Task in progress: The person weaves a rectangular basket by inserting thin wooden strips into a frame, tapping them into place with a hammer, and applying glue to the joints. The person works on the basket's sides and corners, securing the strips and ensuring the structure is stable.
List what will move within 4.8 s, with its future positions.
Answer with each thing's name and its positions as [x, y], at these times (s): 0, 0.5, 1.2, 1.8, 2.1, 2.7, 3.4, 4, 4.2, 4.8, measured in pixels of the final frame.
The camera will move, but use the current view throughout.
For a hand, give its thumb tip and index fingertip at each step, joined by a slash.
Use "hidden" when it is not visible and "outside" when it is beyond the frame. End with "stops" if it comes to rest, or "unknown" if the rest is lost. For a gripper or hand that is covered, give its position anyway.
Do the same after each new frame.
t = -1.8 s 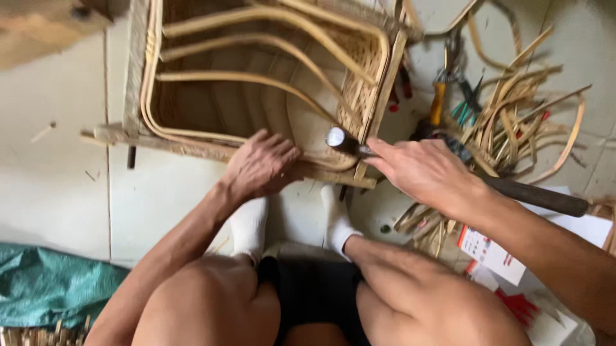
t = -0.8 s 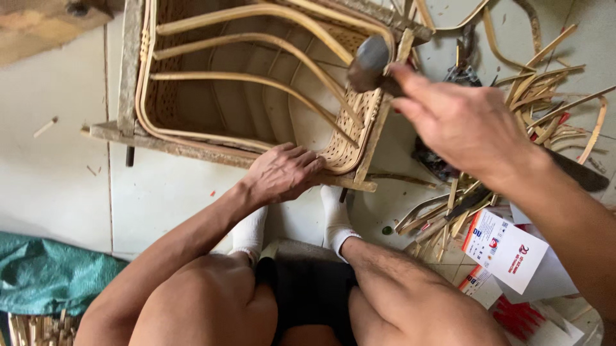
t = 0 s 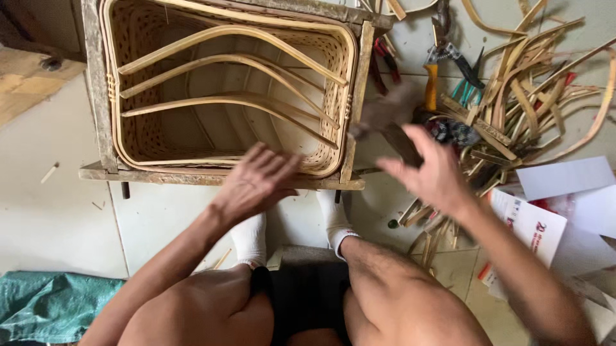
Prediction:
woven rectangular basket in wooden frame: [231, 88] [245, 85] [246, 90] [242, 90] [241, 96] [255, 98] [243, 89] [252, 85] [261, 91] [230, 103]
hammer with dark handle: [416, 159] [415, 195] [428, 107] [377, 222] [318, 248] [304, 242] [74, 196] [52, 189] [276, 215] [410, 209]
left hand: [283, 181]/[296, 152] [275, 187]/[274, 161] [250, 194]/[245, 141] [248, 192]/[233, 164] [146, 144]/[130, 120] [127, 168]/[124, 152] [91, 179]/[139, 168] [157, 144]/[120, 125] [166, 145]/[125, 118] [145, 152]/[105, 124]
right hand: [389, 155]/[398, 133] [378, 175]/[379, 167] [406, 74]/[403, 72] [413, 171]/[413, 188] [359, 198]/[358, 188] [360, 192]/[355, 174] [127, 164]/[103, 132] [175, 125]/[149, 84] [355, 133]/[360, 125] [384, 197]/[395, 182]

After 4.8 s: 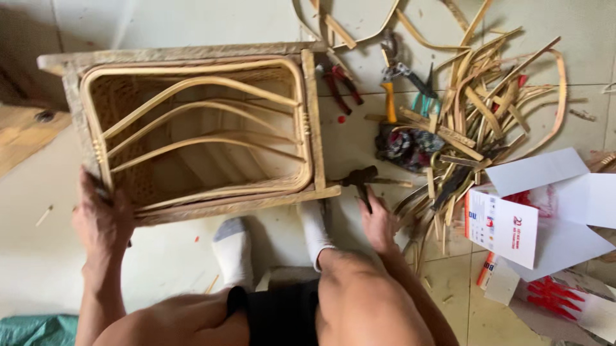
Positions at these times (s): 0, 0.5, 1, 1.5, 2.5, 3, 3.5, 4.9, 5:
woven rectangular basket in wooden frame: [197, 133] [202, 137] [206, 141] [208, 138] [209, 130] [206, 142] [217, 145] [205, 140] [205, 141]
hammer with dark handle: [371, 207] [383, 204] [338, 156] stops
thin bent wooden strip: [332, 24] [332, 24] [336, 17] [324, 16] [297, 123] [294, 124] [291, 129] [286, 125] [283, 123]
left hand: [121, 187]/[82, 166] [231, 228]/[214, 184] [233, 221]/[233, 187] [253, 222]/[241, 167] [248, 211]/[244, 179] [244, 213]/[251, 192] [253, 218]/[254, 195] [250, 77]/[223, 58] [252, 75]/[224, 56]
right hand: [361, 202]/[370, 186] [368, 193]/[369, 186] [345, 49]/[343, 42] [336, 27]/[337, 26] [293, 76]/[288, 51] [290, 92]/[287, 72] [278, 99]/[274, 78] [267, 91]/[264, 73] [264, 93]/[261, 72]

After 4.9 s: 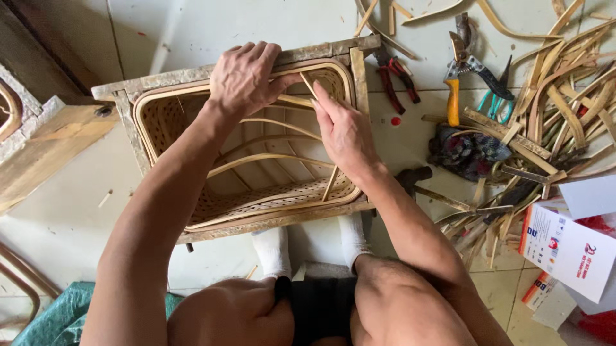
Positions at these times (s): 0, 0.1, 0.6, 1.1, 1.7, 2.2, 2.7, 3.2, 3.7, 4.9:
pale bent wooden strip: [380, 34] [380, 34] hidden hidden [377, 1] [342, 57] [290, 143] [302, 143] [310, 139] [305, 129]
curved tan wooden strip: [502, 31] [502, 31] [502, 31] [502, 31] [502, 31] [502, 31] [502, 31] [502, 31] hidden [553, 179]
left hand: [300, 80]/[272, 58] [302, 79]/[273, 56] [290, 93]/[287, 39] [265, 217]/[269, 187] [272, 222]/[272, 198] [272, 227]/[269, 206] [269, 234]/[270, 208] [260, 208]/[270, 191] [269, 80]/[287, 64] [261, 231]/[255, 209]
right hand: [318, 100]/[315, 79] [314, 103]/[313, 80] outside [370, 4]/[381, 10] [371, 7]/outside unknown

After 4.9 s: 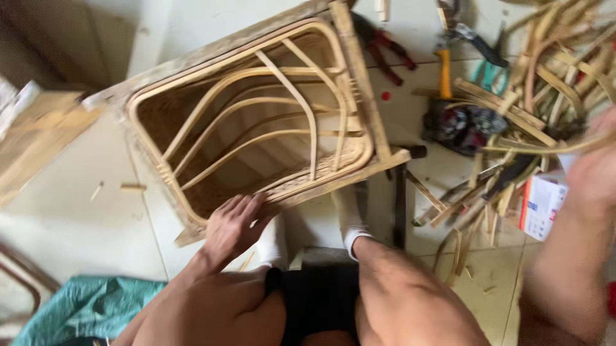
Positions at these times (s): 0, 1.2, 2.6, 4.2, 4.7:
woven rectangular basket in wooden frame: [252, 123] [253, 117] [250, 136] [271, 117] [271, 120]
curved tan wooden strip: [573, 147] [287, 111] [293, 118] stops
curved tan wooden strip: hidden hidden [571, 16] [513, 93] [270, 106]
left hand: [268, 213]/[261, 190] [241, 106]/[225, 61] [241, 231]/[239, 204] [266, 223]/[257, 197] [262, 231]/[257, 203]
right hand: outside [257, 83]/[251, 59] [539, 31]/[541, 33] [536, 15]/outside [249, 105]/[239, 84]

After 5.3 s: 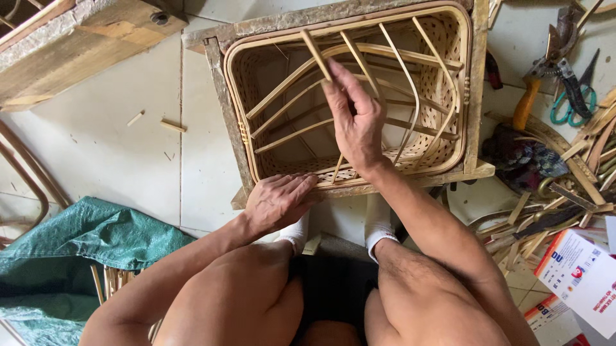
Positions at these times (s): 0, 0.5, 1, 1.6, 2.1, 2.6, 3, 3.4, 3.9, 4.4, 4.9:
woven rectangular basket in wooden frame: [351, 98] [350, 100] [356, 100] [354, 102] [328, 106] [342, 89] [358, 93] [361, 92] [365, 92] [356, 94] [349, 91]
curved tan wooden strip: [342, 106] [343, 107] [345, 107] [346, 86] stops
curved tan wooden strip: hidden hidden hidden hidden outside outside [310, 105] [311, 107] [315, 115] [310, 95] [310, 95]
left hand: [310, 203]/[312, 175] [310, 164]/[319, 143] [283, 47]/[318, 26] [302, 186]/[308, 150] [287, 200]/[292, 175] [294, 194]/[295, 168] [294, 198]/[288, 177] [288, 198]/[286, 170] [266, 40]/[291, 24] [267, 75]/[283, 54] [294, 193]/[313, 180]
right hand: [332, 85]/[333, 62] [330, 81]/[331, 57] [334, 77]/[337, 53] [601, 64]/[602, 54] outside outside [294, 58]/[291, 28] [292, 63]/[290, 33] [298, 60]/[295, 40] [360, 114]/[364, 90] [439, 188]/[457, 184]

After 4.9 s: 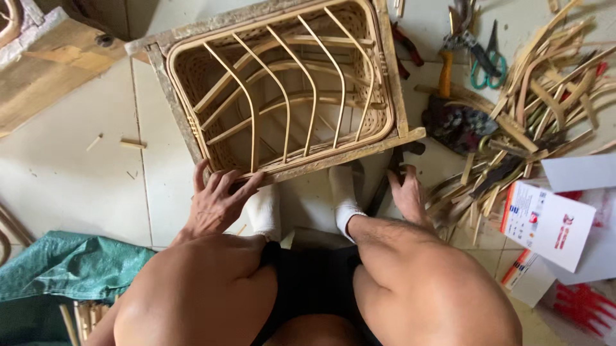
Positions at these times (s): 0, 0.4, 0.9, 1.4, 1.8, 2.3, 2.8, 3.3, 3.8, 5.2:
woven rectangular basket in wooden frame: [281, 88] [274, 89] [277, 90] [280, 89] [279, 88] [294, 84] [289, 78] [285, 81] [290, 75] [284, 100]
hammer with dark handle: [387, 183] [407, 172] [445, 206] [372, 188] [412, 187] [298, 186] [241, 130] [235, 117] [242, 123] [361, 36]
left hand: [246, 189]/[260, 171] [243, 193]/[257, 172] [241, 196]/[258, 171] [240, 196]/[256, 171] [196, 168]/[186, 148] [162, 167]/[180, 152] [160, 164]/[175, 149] [210, 155]/[170, 136] [211, 152]/[173, 133] outside/[208, 12]
right hand: [387, 171]/[403, 165] [396, 170]/[411, 163] [423, 199]/[424, 193] [333, 191]/[320, 165] [378, 179]/[374, 155] [250, 204]/[228, 180] [184, 141]/[170, 117] [175, 121]/[157, 93] [181, 132]/[164, 104] outside

